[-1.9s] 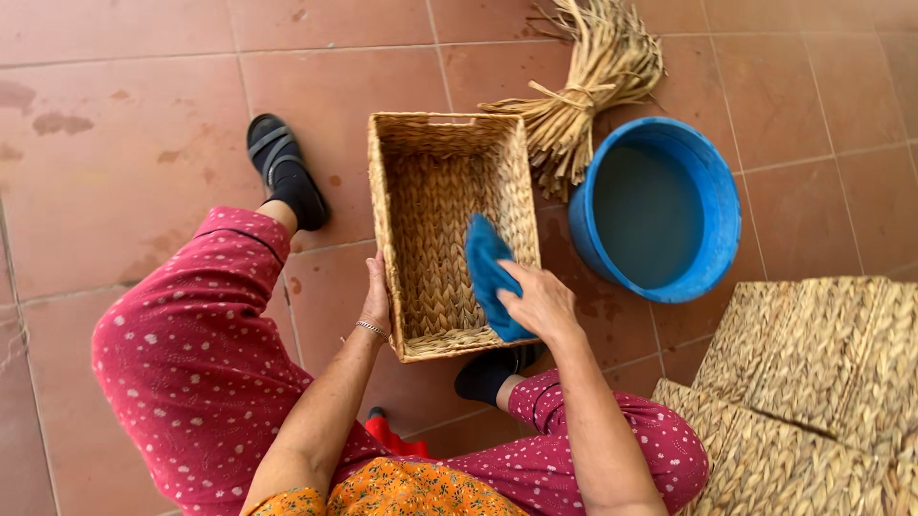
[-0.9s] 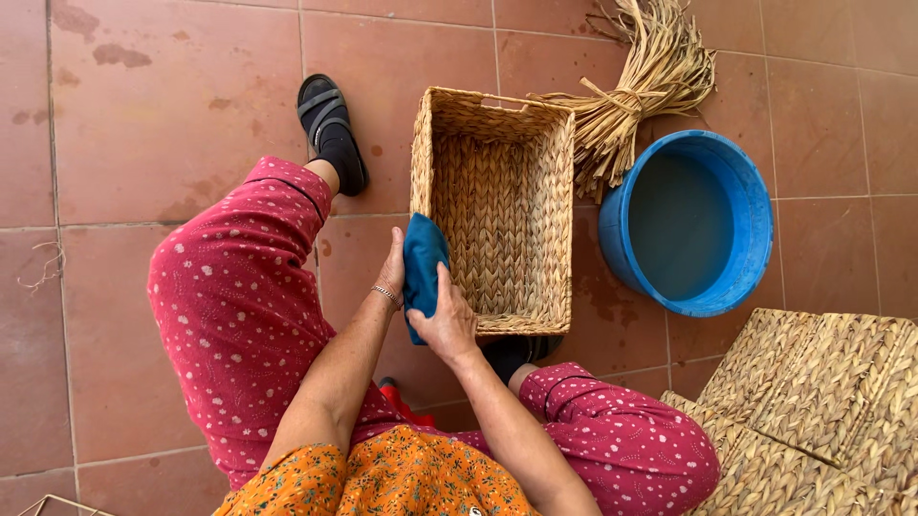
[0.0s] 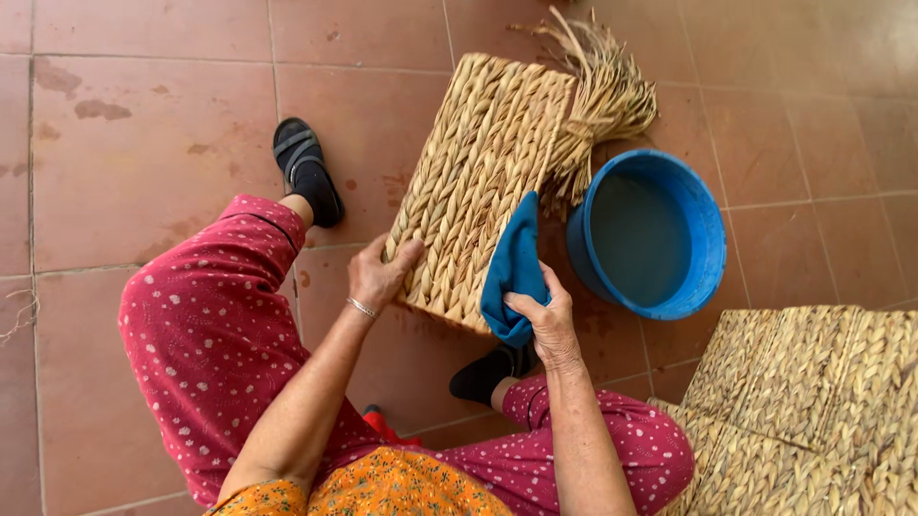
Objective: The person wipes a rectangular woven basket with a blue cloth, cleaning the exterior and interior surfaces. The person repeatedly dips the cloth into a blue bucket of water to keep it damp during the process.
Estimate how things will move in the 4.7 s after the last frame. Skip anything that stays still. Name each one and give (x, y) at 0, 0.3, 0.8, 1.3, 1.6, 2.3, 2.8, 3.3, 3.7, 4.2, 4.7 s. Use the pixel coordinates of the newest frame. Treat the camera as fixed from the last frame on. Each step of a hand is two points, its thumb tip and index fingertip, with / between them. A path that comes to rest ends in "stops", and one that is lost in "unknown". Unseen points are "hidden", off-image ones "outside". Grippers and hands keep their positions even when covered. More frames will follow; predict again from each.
rectangular woven basket: (478, 189) (490, 210) (491, 203) (493, 206) (501, 203) (482, 213) (490, 202) (493, 217) (497, 218) (496, 225) (501, 248)
blue cloth: (514, 269) (531, 258) (470, 208) (504, 182) (451, 305) (527, 116) (426, 265) (537, 220) (472, 339) (516, 297) (549, 315)
left hand: (417, 246)/(398, 237) (421, 242)/(405, 235) (417, 242)/(408, 225) (405, 233)/(408, 225) (406, 235)/(408, 230) (401, 233)/(406, 229) (362, 234)/(394, 237) (403, 247)/(403, 243) (409, 253)/(406, 249) (423, 265)/(409, 247) (458, 301)/(461, 297)
right hand: (508, 297)/(518, 260) (516, 282)/(533, 258) (481, 210)/(481, 195) (492, 203)/(489, 189) (452, 341)/(436, 320) (532, 132)/(530, 121) (418, 297)/(407, 276) (533, 246)/(534, 226) (473, 363)/(474, 338) (509, 304)/(534, 283) (545, 322)/(573, 301)

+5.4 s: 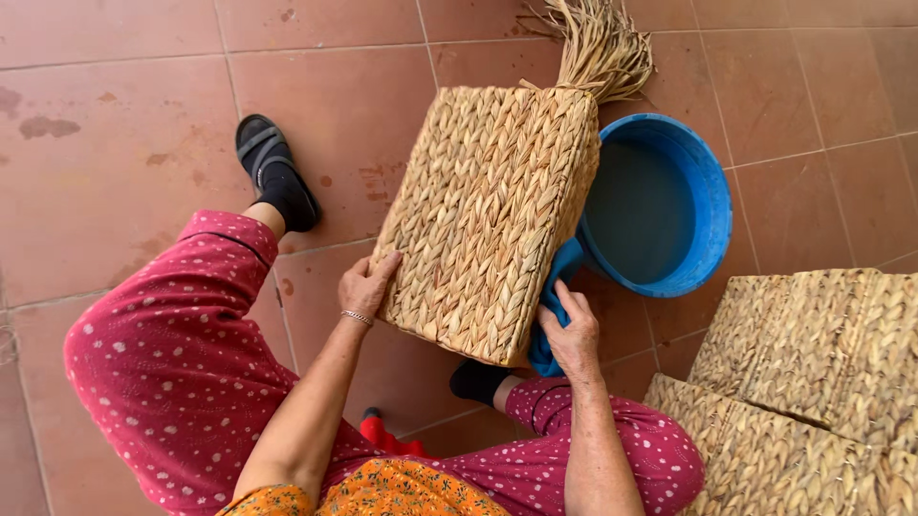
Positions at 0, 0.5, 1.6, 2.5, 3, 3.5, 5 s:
rectangular woven basket: (485, 219) (460, 213) (454, 212) stops
blue cloth: (554, 304) (547, 268) (411, 201) (424, 165) (458, 248) (503, 167) (500, 304)
left hand: (395, 256)/(380, 258) (393, 254)/(352, 235) (344, 239)/(345, 242) (329, 235)/(343, 242) (358, 243)/(345, 243) stops
right hand: (539, 307)/(555, 280) (536, 277)/(555, 255) (417, 244)/(395, 231) (405, 220)/(415, 184) (474, 287)/(465, 268) (492, 219)/(495, 189) (489, 326)/(507, 304)

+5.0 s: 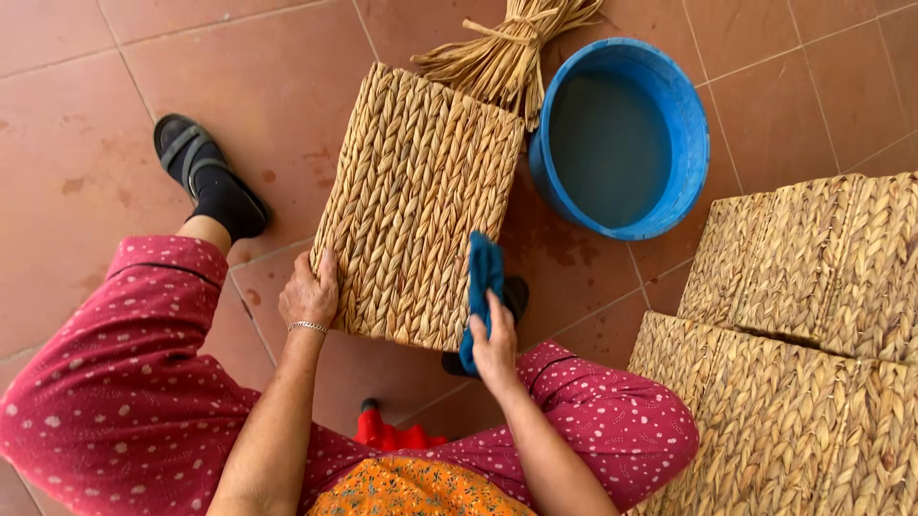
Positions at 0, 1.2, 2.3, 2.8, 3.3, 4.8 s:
rectangular woven basket: (417, 205) (419, 198) (376, 191) (389, 205) (402, 245) (380, 176)
blue cloth: (483, 291) (467, 288) (330, 7) (402, 310) (464, 283) (407, 322)
left hand: (329, 253)/(312, 256) (332, 254)/(350, 262) (325, 254)/(305, 225) (332, 264)/(315, 237) (364, 270)/(334, 244) (324, 247)/(307, 220)
right hand: (475, 316)/(491, 290) (453, 335)/(463, 299) (331, 84)/(321, 49) (414, 364)/(401, 339) (455, 331)/(463, 299) (414, 375)/(396, 351)

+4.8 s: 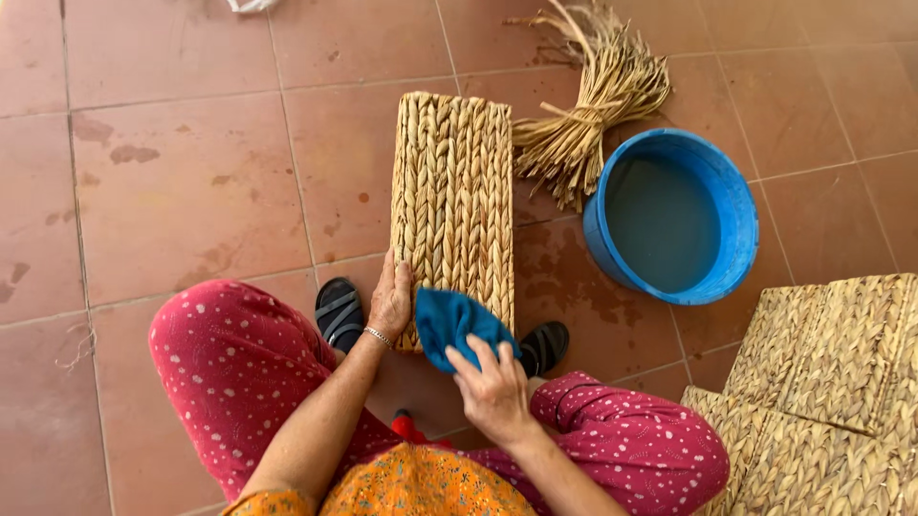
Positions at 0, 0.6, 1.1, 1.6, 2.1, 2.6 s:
rectangular woven basket: (453, 219) (449, 219) (450, 217) (430, 221) (407, 221) (420, 214)
blue cloth: (459, 327) (463, 174) (500, 313) (478, 315) (487, 326) (500, 341)
left hand: (402, 266)/(391, 246) (397, 265)/(388, 244) (416, 267)/(391, 244) (362, 263)/(346, 260) (319, 261)/(319, 277) (331, 255)/(331, 265)
right hand: (457, 375)/(448, 347) (474, 221)/(470, 202) (506, 340)/(517, 314) (471, 333)/(472, 308) (492, 327)/(497, 311) (494, 325)/(506, 314)

